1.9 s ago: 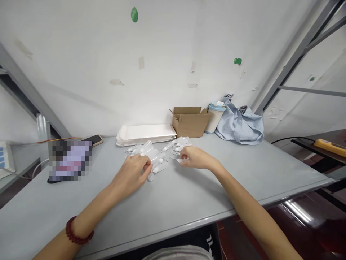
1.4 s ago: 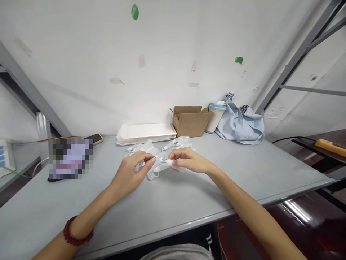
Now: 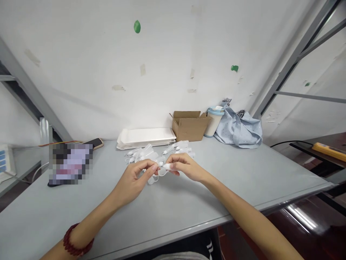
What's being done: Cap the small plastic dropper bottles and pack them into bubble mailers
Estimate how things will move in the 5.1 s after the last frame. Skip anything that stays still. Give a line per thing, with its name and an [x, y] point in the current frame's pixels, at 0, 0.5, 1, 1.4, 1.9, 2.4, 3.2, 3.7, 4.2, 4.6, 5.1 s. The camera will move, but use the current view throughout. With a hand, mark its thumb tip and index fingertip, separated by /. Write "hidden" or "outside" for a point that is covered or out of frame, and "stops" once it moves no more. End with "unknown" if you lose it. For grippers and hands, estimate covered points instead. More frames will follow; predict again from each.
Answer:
small clear dropper bottle with white cap: [170, 167] [170, 167] [169, 169] [170, 170] [171, 173] [165, 163] [162, 170] hidden hidden hidden hidden
small clear dropper bottle with white cap: hidden hidden hidden hidden hidden hidden [176, 158] [168, 167] [165, 166] stops
thin white cord loop: [161, 171] [161, 172] [161, 175] [163, 177] [164, 178] [155, 175] [153, 179] [154, 177] stops
left hand: [158, 165]/[159, 175] [158, 166]/[158, 176] [158, 169]/[157, 179] [160, 172]/[160, 181] [160, 175]/[162, 183] [154, 167]/[156, 173] [152, 165]/[154, 160] [154, 166]/[158, 168] [157, 162]/[157, 172] stops
right hand: [169, 166]/[170, 171] [169, 166]/[169, 171] [169, 169]/[169, 173] [168, 174]/[171, 175] [167, 178]/[172, 176] [167, 164]/[167, 163] [175, 158]/[171, 159] [170, 165]/[164, 166] [163, 167]/[166, 171] stops

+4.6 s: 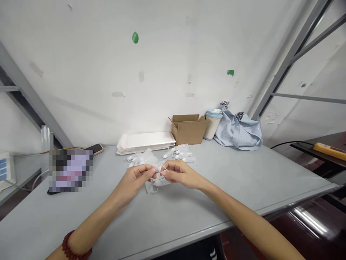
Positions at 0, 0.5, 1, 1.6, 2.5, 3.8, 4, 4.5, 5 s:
small clear dropper bottle with white cap: [168, 154] [168, 154] [168, 154] [168, 154] [168, 154] [164, 164] [163, 164] [162, 167] [161, 169]
left hand: [156, 168]/[157, 176] [156, 168]/[157, 177] [157, 168]/[156, 178] [159, 174]/[158, 182] [150, 171]/[151, 174] [158, 173]/[158, 178] [155, 168]/[155, 174] [154, 168]/[155, 173] [155, 170]/[154, 177]
right hand: [162, 173]/[164, 177] [160, 172]/[164, 177] [161, 173]/[165, 178] [157, 178]/[165, 181] [175, 158]/[163, 153] [167, 166]/[160, 162] [167, 166]/[160, 161] [166, 169]/[159, 166] [170, 169]/[160, 170]

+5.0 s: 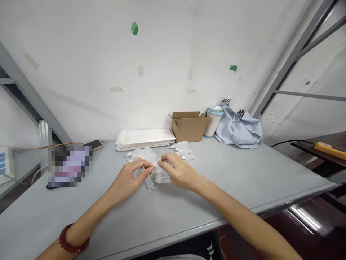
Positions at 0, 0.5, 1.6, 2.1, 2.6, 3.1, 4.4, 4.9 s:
small clear dropper bottle with white cap: [160, 165] [160, 169] [164, 173] hidden hidden hidden hidden hidden
small clear dropper bottle with white cap: [183, 153] [183, 153] [180, 153] [172, 156] [168, 160] [165, 165] [164, 171] [165, 172]
small clear dropper bottle with white cap: [189, 157] [189, 157] hidden hidden hidden hidden hidden [183, 169]
left hand: [154, 167]/[153, 173] [154, 170]/[153, 177] [149, 166]/[151, 169] [150, 166]/[152, 167] [152, 167]/[154, 168] [154, 164]/[155, 169] [155, 170]/[155, 176] [146, 163]/[147, 167]
right hand: [169, 165]/[159, 166] [166, 169]/[158, 170] [180, 156]/[177, 157] [170, 159]/[166, 156] [167, 161]/[162, 161] [164, 164]/[161, 166] [160, 171]/[164, 167] [180, 167]/[180, 159]

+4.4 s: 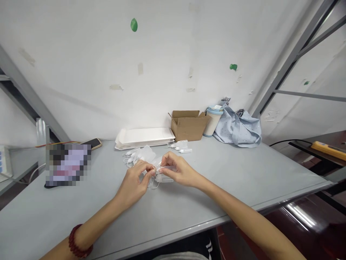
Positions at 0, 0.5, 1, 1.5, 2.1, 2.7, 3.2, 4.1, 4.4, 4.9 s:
small clear dropper bottle with white cap: hidden [182, 168] [179, 154] [171, 160] [167, 165] [167, 167] [167, 165] [168, 166] [168, 166] [167, 170]
left hand: [155, 169]/[155, 175] [146, 162]/[147, 166] [146, 162]/[148, 161] [151, 164]/[152, 156] [153, 165]/[156, 168] [154, 168]/[157, 172] [153, 166]/[157, 168] [154, 166]/[158, 170] [154, 167]/[158, 171] [154, 171]/[160, 173]
right hand: [160, 170]/[163, 166] [180, 166]/[180, 158] [181, 158]/[179, 158] [172, 166]/[169, 167] [163, 168]/[163, 170] [165, 170]/[172, 175] [165, 168]/[168, 172] [165, 169]/[165, 172] [165, 169]/[164, 172] [163, 172]/[168, 176]

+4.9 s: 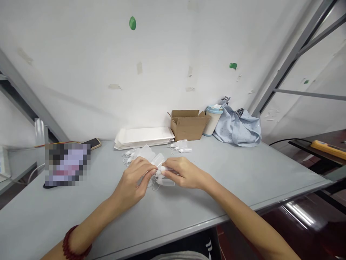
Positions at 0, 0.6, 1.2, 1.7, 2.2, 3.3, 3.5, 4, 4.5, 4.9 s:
small clear dropper bottle with white cap: [185, 150] [185, 150] [185, 150] [184, 150] [185, 150] [171, 161] [171, 162] [169, 165] [168, 166] [167, 168]
left hand: [153, 171]/[160, 173] [155, 170]/[158, 167] [152, 167]/[155, 171] [142, 159]/[142, 161] [144, 161]/[146, 163] [152, 167]/[155, 167] [153, 167]/[156, 169] [154, 167]/[156, 170] [155, 165]/[156, 170] [153, 169]/[156, 172]
right hand: [163, 172]/[167, 176] [162, 169]/[164, 171] [161, 172]/[161, 171] [185, 152]/[181, 147] [187, 154]/[184, 151] [170, 159]/[168, 165] [170, 160]/[169, 166] [168, 164]/[164, 168] [166, 164]/[162, 169] [165, 169]/[162, 171]

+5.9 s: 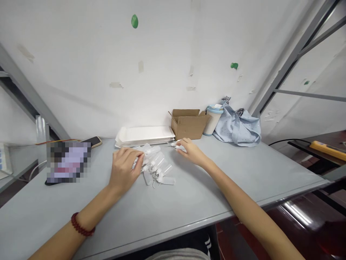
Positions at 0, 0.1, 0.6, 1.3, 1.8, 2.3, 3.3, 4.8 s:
small clear dropper bottle with white cap: [181, 147] [181, 146] [179, 150] [169, 162] [168, 163] [167, 166] [167, 171] [166, 170]
small clear dropper bottle with white cap: hidden hidden hidden [179, 146] [179, 146] [179, 146] [179, 146] [169, 151]
left hand: [143, 155]/[144, 158] [143, 156]/[145, 156] [145, 158]/[149, 157] [151, 162]/[154, 158] [154, 163]/[154, 167] [156, 164]/[158, 170] [156, 173]/[162, 176] [151, 163]/[153, 157]
right hand: [177, 150]/[175, 148] [181, 151]/[178, 148] [177, 153]/[179, 156] [167, 162]/[162, 164] [164, 164]/[162, 165] [163, 167]/[162, 168] [161, 175]/[163, 175] [173, 153]/[168, 152]

